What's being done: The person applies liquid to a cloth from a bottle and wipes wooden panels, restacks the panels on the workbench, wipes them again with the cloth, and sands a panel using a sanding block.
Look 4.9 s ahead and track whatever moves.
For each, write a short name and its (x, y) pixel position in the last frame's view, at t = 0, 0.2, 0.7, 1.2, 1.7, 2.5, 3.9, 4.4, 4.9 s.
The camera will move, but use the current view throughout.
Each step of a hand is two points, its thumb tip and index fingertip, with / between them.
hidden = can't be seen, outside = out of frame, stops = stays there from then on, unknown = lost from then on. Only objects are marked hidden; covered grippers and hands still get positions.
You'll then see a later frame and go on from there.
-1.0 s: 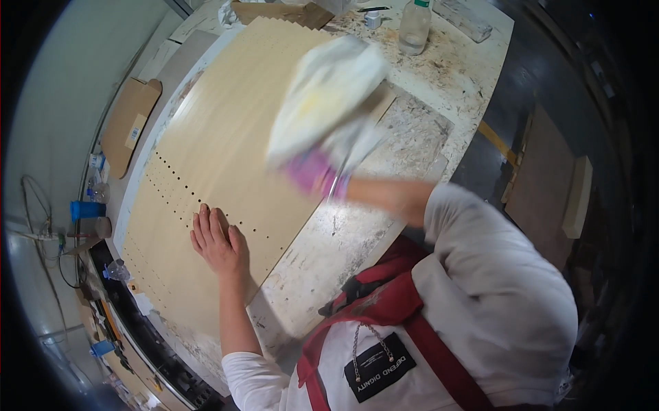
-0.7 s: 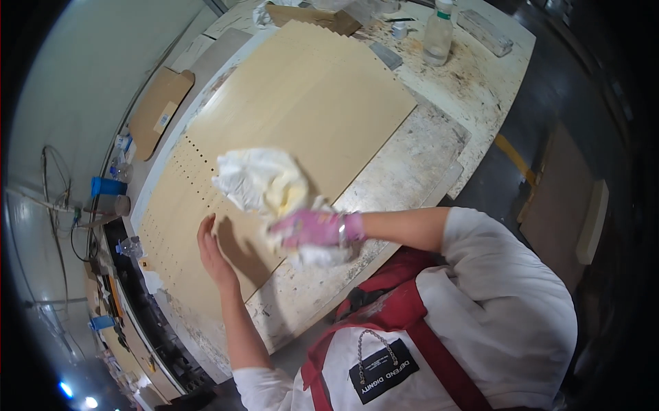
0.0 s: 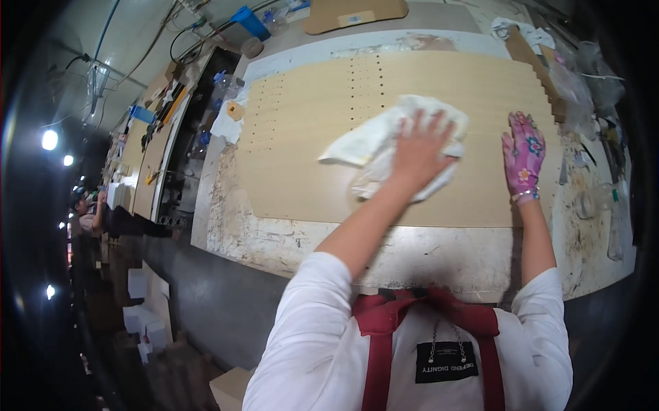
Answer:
white wiping cloth: (396, 144) (242, 167) (387, 118) (316, 121) (244, 127) (395, 68) (564, 110) (569, 159) (583, 244)
left hand: (443, 153)/(437, 119) (250, 146)/(238, 145) (421, 152)/(412, 121) (369, 110)/(357, 85) (265, 94)/(258, 98) (434, 79)/(420, 55) (351, 128)/(343, 99) (350, 123)/(344, 99) (343, 119)/(342, 99)
right hand: (509, 136)/(514, 116) (504, 133)/(509, 113) (512, 134)/(514, 113) (516, 138)/(519, 118) (514, 137)/(516, 116) (513, 143)/(516, 122) (550, 90)/(553, 90) (559, 150)/(561, 151) (578, 232)/(590, 223)

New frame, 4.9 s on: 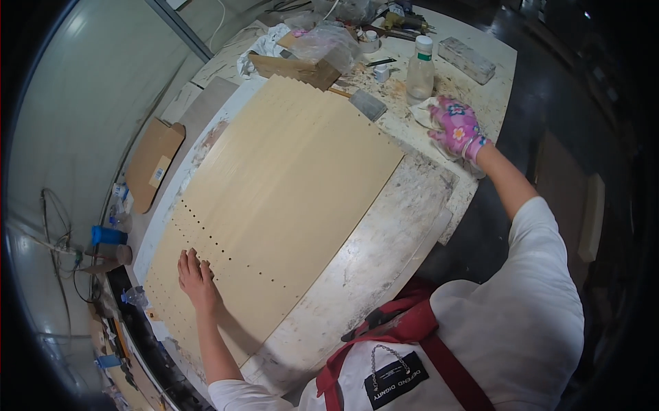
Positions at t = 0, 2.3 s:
gray sanding block: (368, 105) (318, 84)
left hand: (205, 263)/(193, 250) (185, 306)/(179, 296)
right hand: (434, 120)/(435, 101) (319, 96)/(315, 89)

